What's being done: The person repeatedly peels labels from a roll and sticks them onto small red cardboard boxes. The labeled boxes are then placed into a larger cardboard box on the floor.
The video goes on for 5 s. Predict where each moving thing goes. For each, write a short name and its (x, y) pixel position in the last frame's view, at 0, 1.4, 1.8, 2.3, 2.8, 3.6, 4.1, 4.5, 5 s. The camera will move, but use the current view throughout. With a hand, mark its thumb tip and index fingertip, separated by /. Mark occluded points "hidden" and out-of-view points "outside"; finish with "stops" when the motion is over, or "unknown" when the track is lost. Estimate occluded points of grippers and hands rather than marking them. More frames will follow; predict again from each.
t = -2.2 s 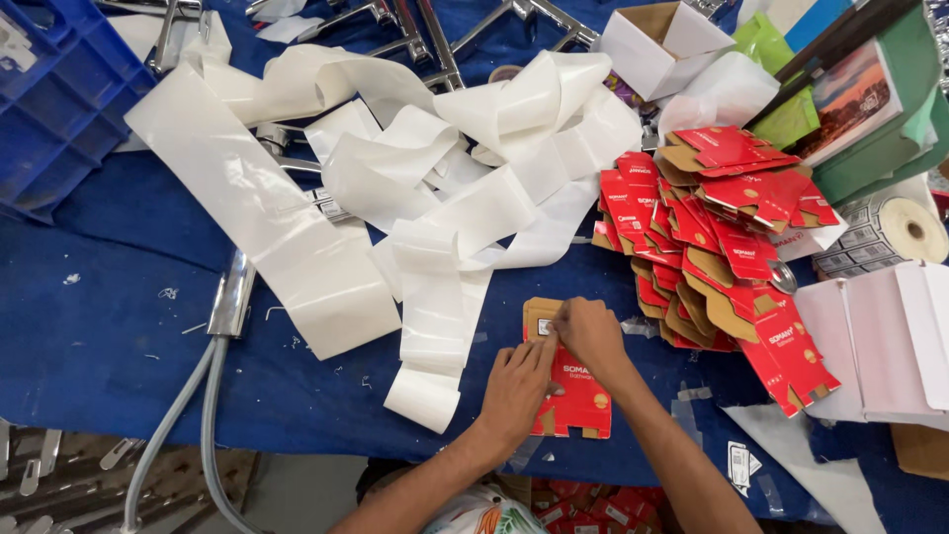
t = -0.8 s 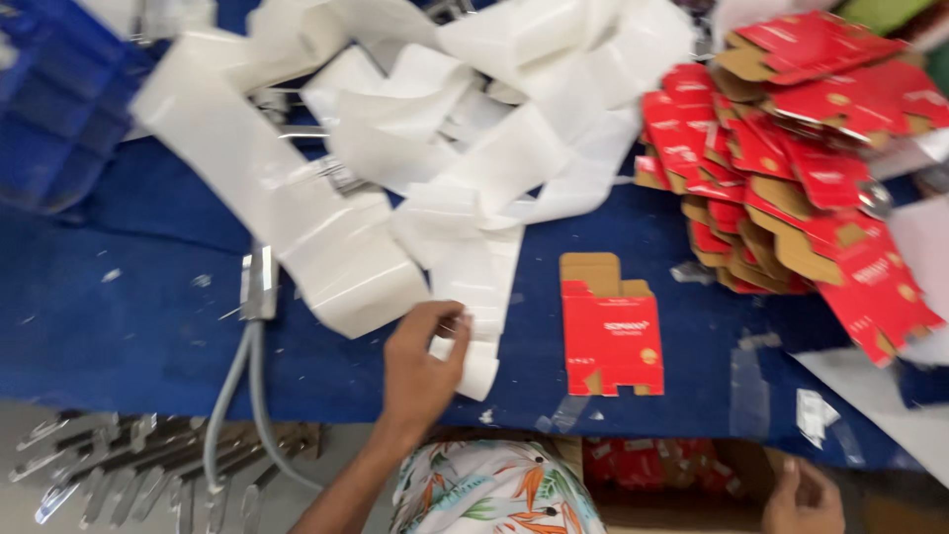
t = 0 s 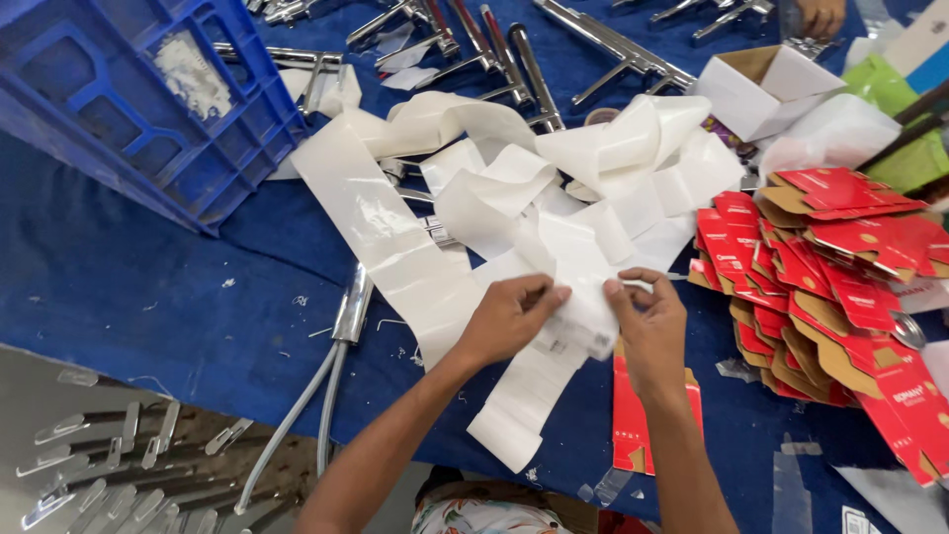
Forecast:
flat red cardboard box: (649, 415) (649, 415) (656, 408) (637, 379) (623, 393) (623, 393) (637, 374) (657, 397) (655, 403)
narrow white label strip: (571, 304) (570, 309) (570, 309) (524, 337) (522, 347) stops
wide white label strip: (397, 252) (397, 252) (397, 252) (397, 252) (414, 250) (412, 235) (401, 258) stops
white QR code label: hidden (657, 397) (645, 404) (622, 388) stops
left hand: (566, 290)/(560, 298) (618, 382)/(611, 365) (613, 491)/(631, 462) (522, 418)/(515, 406) (423, 305)/(422, 297) (415, 256)/(430, 267) (603, 376)/(596, 332) (624, 424)/(636, 351) (623, 418)/(632, 371)
right hand: (608, 289)/(619, 277) (664, 392)/(681, 377) (642, 385)/(676, 380) (609, 422)/(647, 356) (470, 275)/(493, 248) (453, 303)/(445, 291) (664, 349)/(681, 307) (667, 349)/(674, 319) (607, 349)/(638, 311)

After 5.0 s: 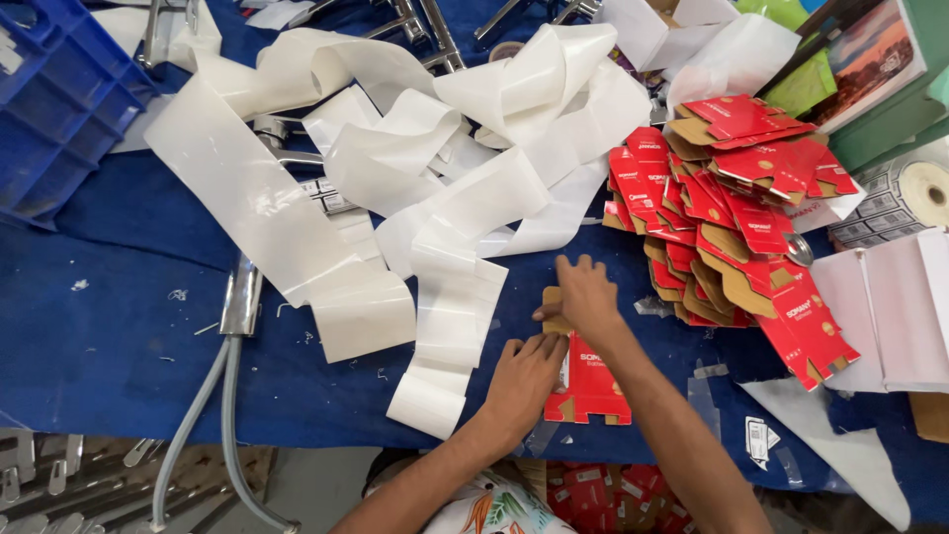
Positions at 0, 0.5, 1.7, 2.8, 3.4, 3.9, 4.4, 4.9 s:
flat red cardboard box: (587, 371) (590, 363) outside hidden hidden hidden hidden hidden
flat red cardboard box: hidden hidden hidden hidden (843, 334) (629, 403) (649, 427) (678, 479)
flat red cardboard box: hidden hidden hidden hidden hidden (703, 363) (703, 363) (722, 392)
white QR code label: (554, 359) (554, 359) outside hidden hidden hidden hidden hidden
small black-bordered label: (579, 309) (564, 305) (756, 515) hidden hidden hidden hidden hidden
left hand: (560, 385)/(564, 338) (563, 379)/(567, 336) (630, 432)/(630, 413) (436, 381)/(428, 386) (481, 389)/(474, 390) (569, 429)/(592, 347) (614, 406)/(606, 353) (683, 401)/(660, 353)
right hand: (540, 316)/(566, 272) (567, 300)/(571, 282) outside (705, 295)/(743, 265) (837, 366)/(819, 317) (686, 450)/(672, 418) (671, 467)/(652, 464) (714, 507)/(712, 487)

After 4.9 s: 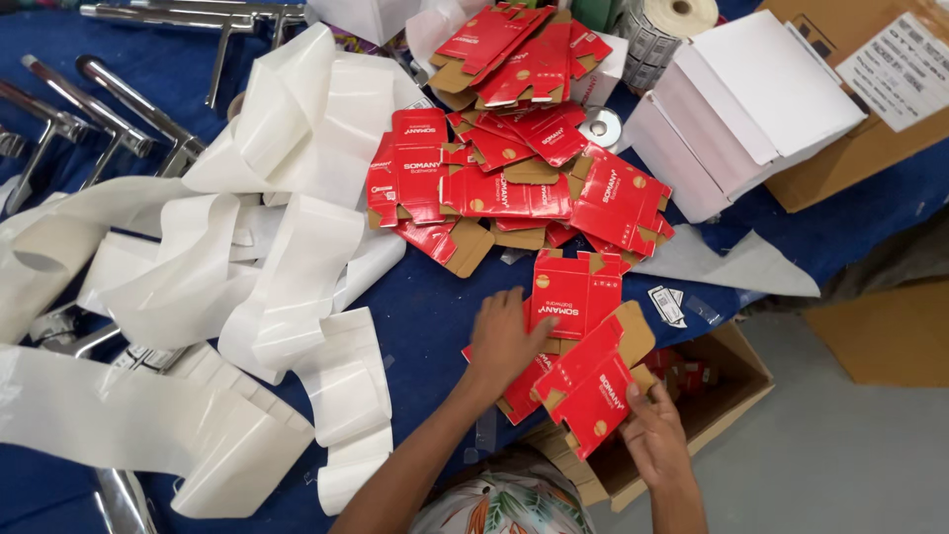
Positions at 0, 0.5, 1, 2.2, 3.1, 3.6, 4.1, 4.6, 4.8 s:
flat red cardboard box: (595, 383) (637, 416) (523, 361) (589, 423) (490, 346) (414, 363) stops
flat red cardboard box: (575, 294) (546, 309) hidden (515, 362) hidden hidden hidden hidden hidden
wide white label strip: (163, 423) (163, 423) (163, 423) (163, 423) (163, 423) (163, 423) (96, 420) (85, 445) (86, 440)
left hand: (553, 320)/(517, 289) (549, 270)/(547, 249) (458, 291)/(451, 275) (480, 348)/(466, 332) (468, 377)/(444, 355) (200, 523)/(161, 524) (78, 479)/(120, 458) (123, 454)/(151, 439) (137, 447)/(166, 434)
right hand: (633, 386)/(628, 369) (665, 420)/(653, 390) (534, 339)/(544, 313) (626, 417)/(611, 399) (521, 319)/(525, 293) (301, 412)/(290, 375) (147, 431)/(144, 385) (127, 493)/(88, 498) (146, 473)/(123, 468)

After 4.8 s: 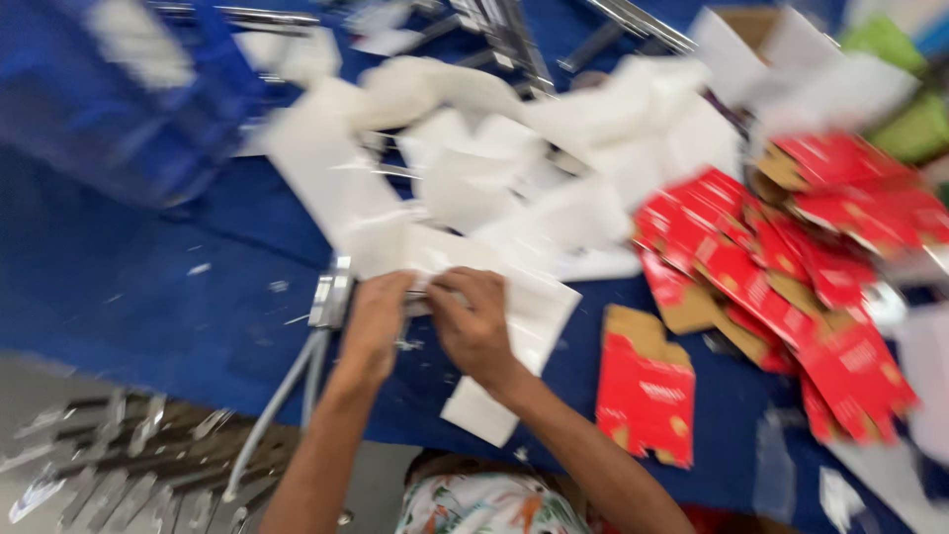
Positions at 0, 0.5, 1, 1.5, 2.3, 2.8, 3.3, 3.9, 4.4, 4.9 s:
flat red cardboard box: (647, 390) (647, 390) (647, 390) (637, 389) (638, 384) (665, 383) (665, 383) (665, 383) (665, 383) (659, 389)
narrow white label strip: (519, 349) (519, 349) (519, 349) (519, 349) (519, 349) (516, 327) (573, 285) (558, 270) (532, 278) (533, 325)
small black-bordered label: hidden hidden (448, 343) (677, 350) (658, 335) stops
white QR code label: hidden hidden hidden hidden hidden hidden hidden hidden (689, 307) (636, 387)
left hand: (407, 275)/(421, 280) (403, 272)/(419, 275) (399, 261)/(389, 256) (607, 394)/(612, 332) (607, 381)/(607, 346) (479, 317)/(477, 299) (563, 279)/(551, 290) (567, 240)/(551, 277) (557, 215)/(532, 191) (601, 465)/(620, 446)
right hand: (427, 303)/(429, 289) (428, 298)/(429, 278) (473, 344)/(467, 336) (667, 354)/(678, 323) (645, 336)/(652, 314) (518, 367)/(536, 336) (617, 244)/(633, 227) (577, 279)/(583, 258) (680, 316)/(695, 304) (643, 378)/(662, 384)

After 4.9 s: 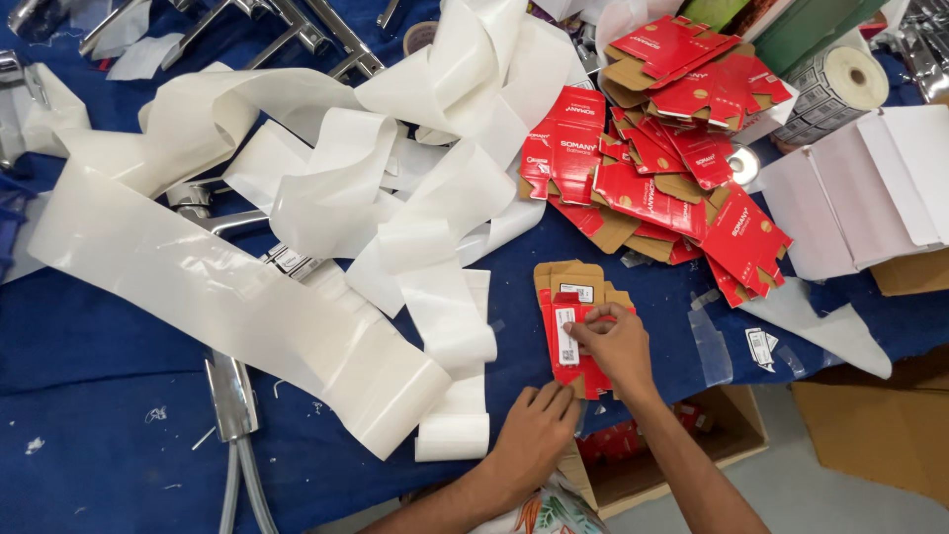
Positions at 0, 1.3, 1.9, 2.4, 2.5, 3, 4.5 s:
flat red cardboard box: (586, 332) (594, 332) (780, 428) hidden hidden hidden hidden
wide white label strip: (289, 334) (289, 334) (289, 334) (288, 318) (287, 308) (289, 300) (275, 319)
small black-bordered label: (575, 294) (600, 290) hidden hidden hidden hidden hidden
white QR code label: (566, 337) (562, 332) (786, 419) hidden hidden hidden hidden
small black-bordered label: hidden hidden hidden (389, 336) (383, 324) hidden (545, 271)
left hand: (564, 430)/(573, 405) (565, 405)/(552, 355) (439, 432)/(413, 434) (350, 358)/(338, 345) (338, 347)/(331, 337) (323, 340)/(338, 327) (562, 316)/(558, 301)
right hand: (569, 327)/(587, 323) (610, 344)/(634, 331) (755, 386)/(763, 377) (671, 315)/(679, 305) (594, 333)/(590, 315) (376, 366)/(363, 348) (550, 258)/(559, 240)

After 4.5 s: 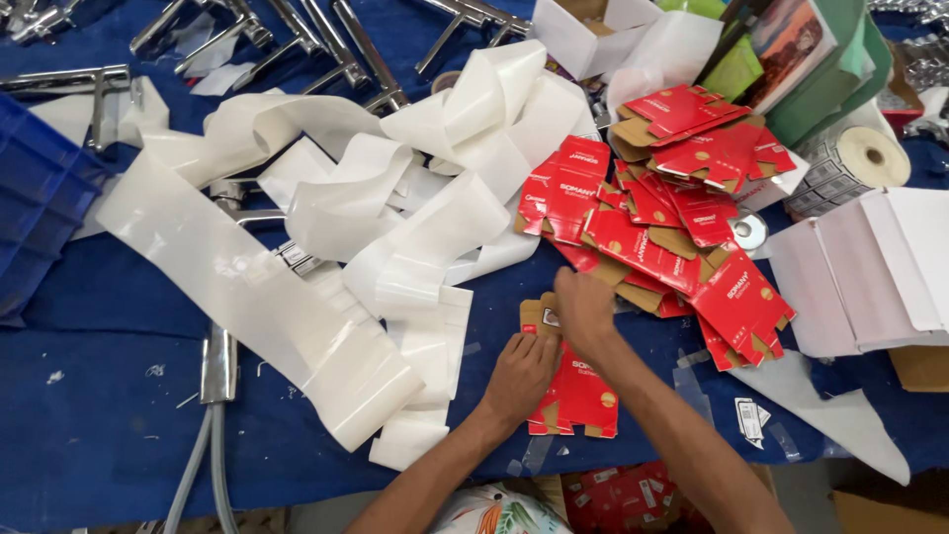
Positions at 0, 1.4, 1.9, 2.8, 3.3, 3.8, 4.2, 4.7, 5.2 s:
flat red cardboard box: (575, 378) (575, 392) (575, 392) (575, 392) (582, 370) (599, 367) (630, 387) hidden hidden
narrow white label strip: (423, 349) (470, 314) (444, 287) (438, 302) (450, 346) (450, 346) (450, 346) (450, 346) (430, 337)
small black-bordered label: (552, 317) hidden (565, 326) (565, 326) (565, 326) (597, 329) (623, 336) hidden hidden
white QR code label: hidden hidden hidden (485, 309) (560, 370) (576, 370) (601, 376) hidden hidden
left hand: (555, 360)/(552, 344) (469, 317)/(446, 290) (437, 236)/(432, 246) (409, 208)/(397, 210) (548, 441)/(553, 415) (535, 437)/(549, 412) (534, 422)/(536, 409) (457, 403)/(441, 374) (426, 348)/(393, 311)
right hand: (556, 305)/(567, 289) (525, 255)/(515, 251) (454, 284)/(453, 258) (497, 304)/(503, 295) (563, 361)/(583, 352) (565, 413)/(617, 352) (694, 450)/(716, 434) (773, 482)/(791, 481) (468, 325)/(475, 287)

